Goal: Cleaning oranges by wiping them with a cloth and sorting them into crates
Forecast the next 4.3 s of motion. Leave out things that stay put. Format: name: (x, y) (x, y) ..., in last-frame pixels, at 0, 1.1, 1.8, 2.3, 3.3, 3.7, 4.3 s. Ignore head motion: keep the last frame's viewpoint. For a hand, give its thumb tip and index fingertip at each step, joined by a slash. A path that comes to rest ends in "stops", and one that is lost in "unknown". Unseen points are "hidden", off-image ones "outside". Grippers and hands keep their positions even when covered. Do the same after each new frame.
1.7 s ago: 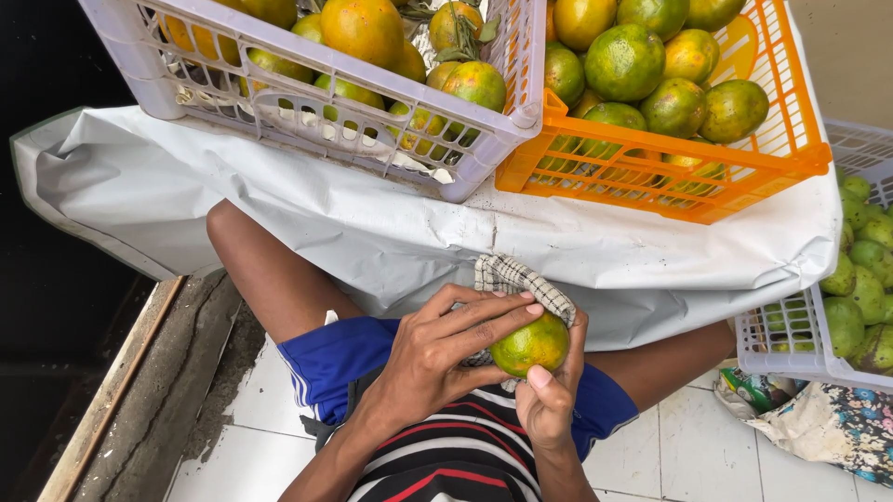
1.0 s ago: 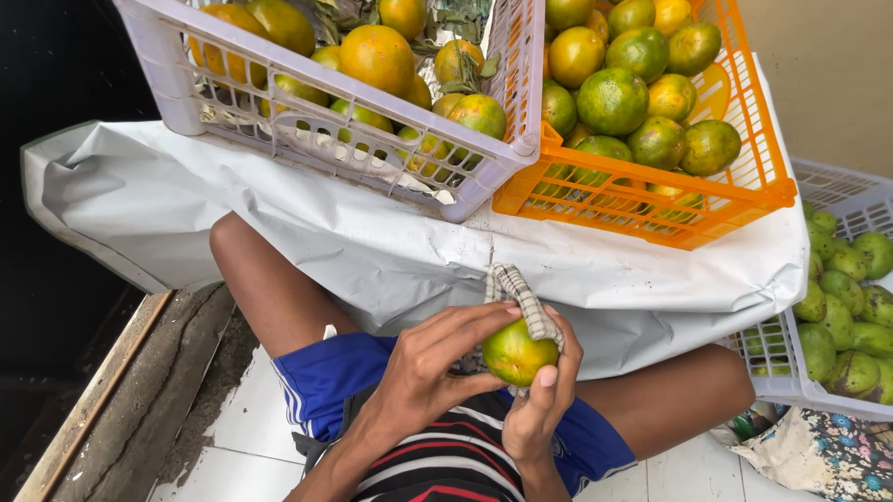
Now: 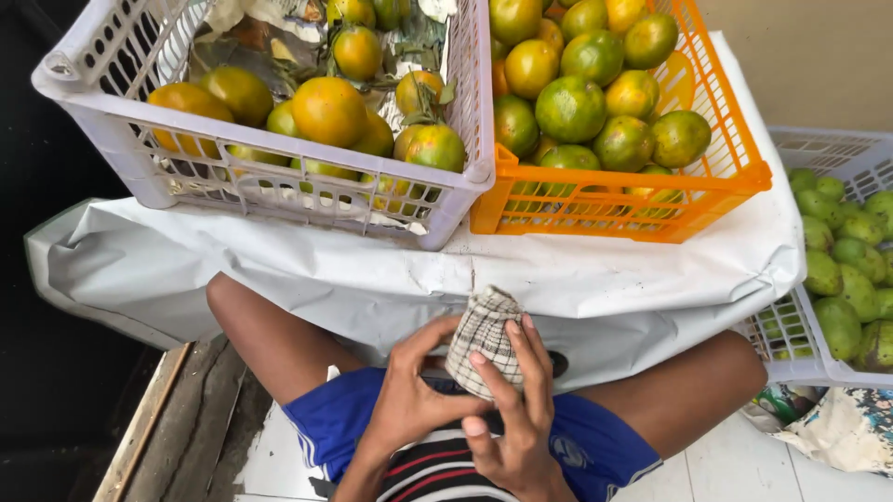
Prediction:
green-yellow orange: (488, 361) (480, 341) (504, 381) (494, 343) (464, 314) (480, 377) (506, 403)
checkered cloth: (487, 343) (481, 330) (494, 342) (500, 330) (481, 334) (475, 342) (508, 365)
left hand: (485, 403)/(475, 323) (472, 383)/(470, 307) (493, 424)/(489, 349) (489, 382)/(487, 302) (466, 367)/(451, 281) (481, 423)/(483, 357) (496, 446)/(508, 351)
right hand: (472, 415)/(474, 354) (496, 419)/(481, 340) (560, 388)/(493, 331) (487, 407)/(492, 332) (518, 408)/(503, 336) (505, 388)/(475, 335) (547, 421)/(503, 366)

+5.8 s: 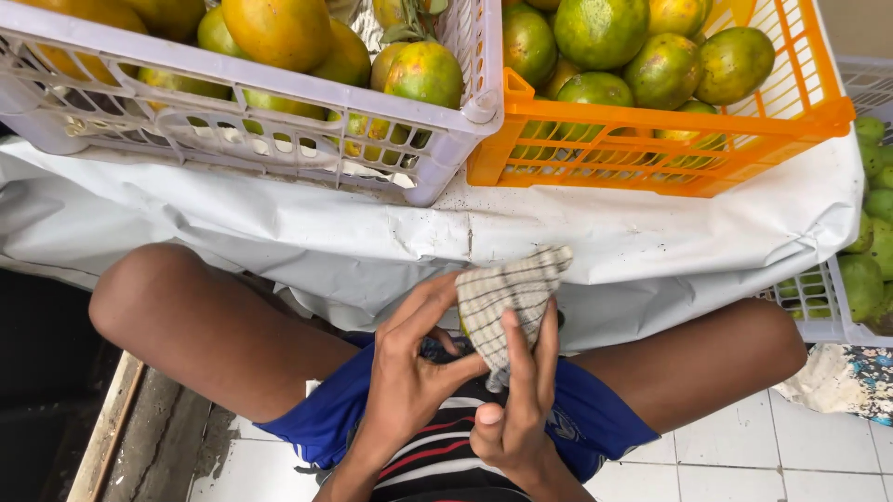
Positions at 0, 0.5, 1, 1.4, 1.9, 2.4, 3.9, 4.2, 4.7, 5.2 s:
green-yellow orange: (495, 318) (503, 361) (497, 365) (463, 297) (501, 332) (492, 371) (474, 321) (504, 386) (506, 380) (478, 351)
checkered cloth: (508, 304) (507, 336) (494, 338) (475, 326) (536, 287) (498, 323) (495, 322) (506, 322) (501, 336) (481, 336)
left hand: (497, 361)/(475, 279) (502, 410)/(494, 324) (497, 411)/(488, 332) (466, 351)/(441, 266) (516, 391)/(488, 286) (483, 422)/(489, 326) (480, 381)/(464, 287) (489, 428)/(486, 331) (492, 424)/(501, 335) (473, 378)/(459, 286)
right hand: (498, 406)/(507, 314) (511, 423)/(501, 327) (524, 400)/(477, 322) (448, 417)/(464, 333) (545, 383)/(545, 294) (556, 385)/(490, 318) (503, 455)/(486, 328) (562, 429)/(513, 324) (518, 416)/(490, 332) (491, 436)/(459, 338)

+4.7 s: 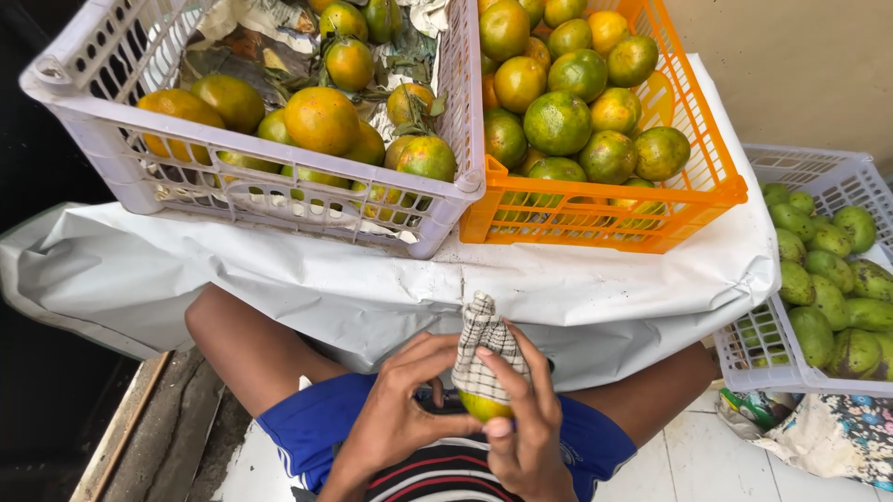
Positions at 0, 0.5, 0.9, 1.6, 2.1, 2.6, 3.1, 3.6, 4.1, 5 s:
green-yellow orange: (491, 390) (467, 367) (473, 350) (478, 372) (474, 349) (449, 322) (482, 355) (483, 370) (464, 356) (469, 336)
checkered cloth: (486, 350) (469, 350) (489, 346) (480, 358) (491, 365) (489, 340) (509, 324) (483, 314) (470, 310) (482, 333)
left hand: (481, 434)/(486, 354) (464, 394)/(449, 315) (476, 395)/(458, 316) (477, 419)/(466, 331) (474, 400)/(464, 315) (461, 368)/(432, 294) (490, 403)/(471, 315) (489, 412)/(469, 336) (469, 391)/(448, 333) (470, 380)/(455, 301)
right hand: (501, 413)/(476, 350) (480, 429)/(451, 356) (505, 430)/(488, 349) (464, 427)/(466, 354) (485, 439)/(486, 364) (470, 426)/(485, 353) (516, 422)/(522, 335) (528, 389)/(495, 328) (454, 382)/(464, 319) (474, 416)/(480, 341)

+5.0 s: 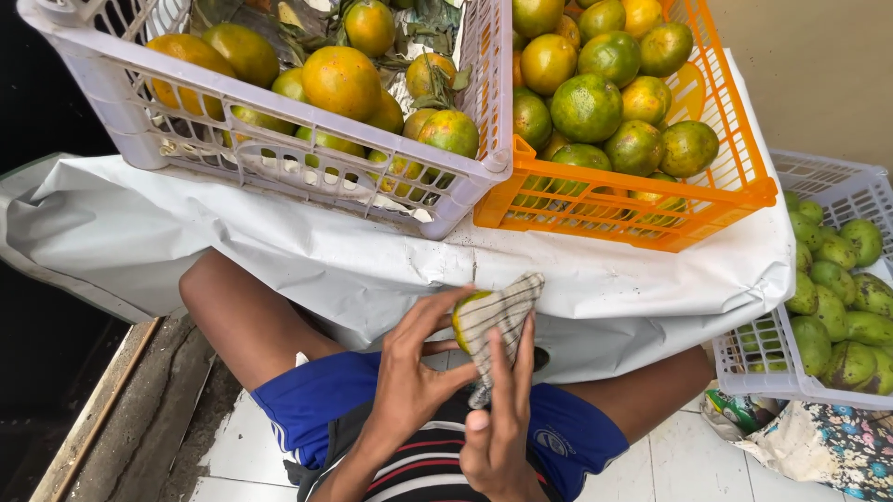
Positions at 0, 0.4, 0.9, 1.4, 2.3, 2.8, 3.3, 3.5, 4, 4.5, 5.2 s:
green-yellow orange: (483, 325) (492, 351) (501, 370) (514, 370) (512, 369) (500, 344) (491, 319) (503, 370) (499, 368) (501, 369) (487, 348)
checkered cloth: (498, 323) (514, 312) (511, 308) (504, 311) (465, 388) (516, 360) (511, 339) (524, 327) (498, 327) (498, 335) (497, 347)
left hand: (480, 371)/(471, 289) (501, 402)/(483, 311) (499, 414)/(485, 338) (509, 411)/(502, 351) (507, 422)/(499, 354) (511, 387)/(481, 327) (502, 371)/(471, 311) (503, 412)/(496, 350) (495, 407)/(491, 343) (499, 413)/(494, 344) (485, 391)/(485, 316)
right hand: (485, 407)/(494, 332) (546, 391)/(518, 323) (553, 383)/(524, 321) (563, 361)/(523, 320) (537, 340)/(507, 337) (558, 390)/(534, 336) (493, 431)/(503, 346) (550, 406)/(549, 331) (523, 409)/(492, 333) (526, 409)/(482, 341) (500, 447)/(486, 356)

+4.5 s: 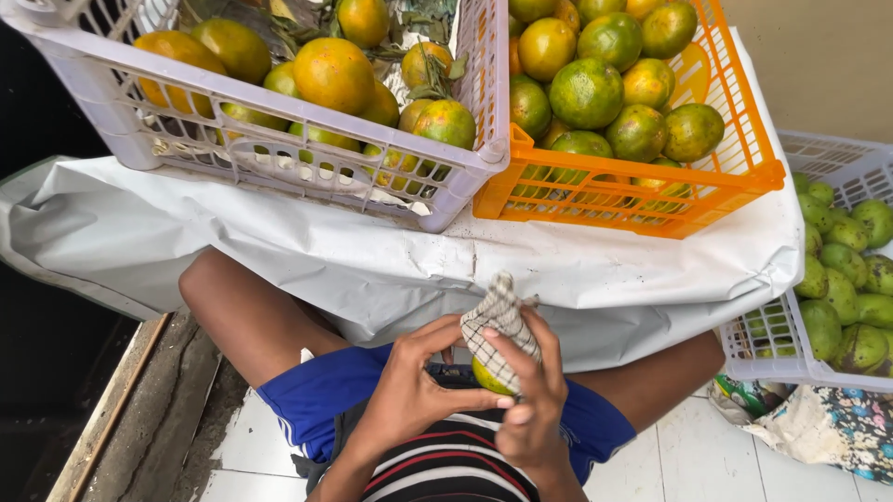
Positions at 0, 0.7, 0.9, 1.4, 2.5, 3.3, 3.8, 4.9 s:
green-yellow orange: (502, 363) (488, 341) (496, 359) (496, 333) (496, 340) (503, 364) (510, 372) (497, 286)
checkered cloth: (500, 328) (498, 340) (526, 336) (531, 324) (521, 316) (505, 304) (476, 373) (604, 319)
left hand: (501, 407)/(495, 336) (486, 385)/(486, 308) (491, 411)/(492, 316) (503, 388)/(483, 295) (500, 381)/(477, 306) (496, 398)/(488, 340) (499, 425)/(505, 332) (472, 354)/(467, 222)
right hand: (528, 403)/(483, 333) (502, 442)/(488, 349) (511, 424)/(519, 359) (519, 419)/(521, 340) (515, 388)/(517, 319) (565, 357)/(518, 304) (560, 343)/(510, 335) (631, 329)/(625, 290)

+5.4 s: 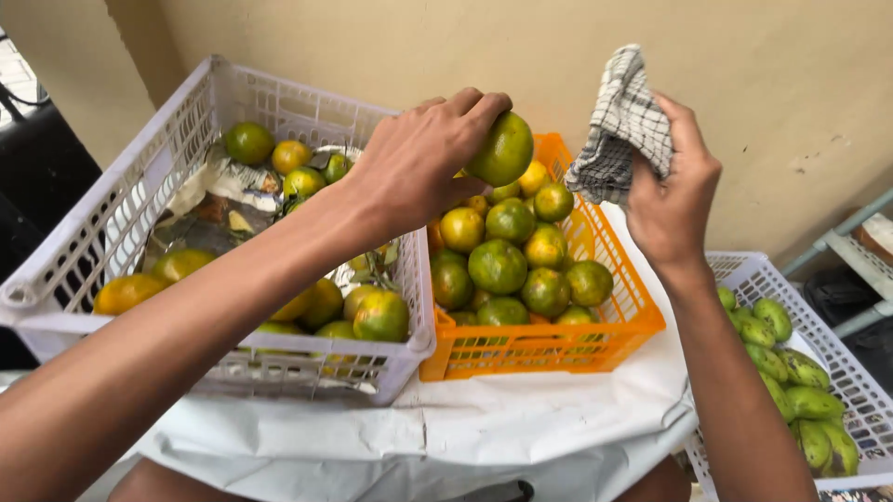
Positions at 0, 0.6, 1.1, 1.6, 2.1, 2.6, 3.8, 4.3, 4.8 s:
green-yellow orange: (498, 148) (511, 129) (523, 144) (521, 148) (519, 162) stops
checkered cloth: (621, 128) (564, 110) (591, 111) (576, 119) (548, 138) (534, 154) (337, 146) (333, 147) (353, 118)
dark green orange: (248, 142) (248, 142) (248, 142) (248, 142) (248, 142) (248, 142) hidden (275, 162) (279, 94)
left hand: (471, 185)/(499, 99) (494, 167)/(507, 117) (517, 178)/(516, 138) (508, 185)/(526, 137) (504, 162)/(517, 146) (331, 130)/(332, 119) (271, 170)/(281, 141) (262, 173)/(267, 141) (292, 122)/(272, 76)
right hand: (634, 154)/(641, 91) (581, 124)/(586, 81) (599, 119)/(612, 94) (588, 130)/(590, 99) (562, 165)/(559, 121) (553, 173)/(548, 132) (370, 163)/(349, 126) (366, 168)/(343, 128) (372, 123)/(359, 96)

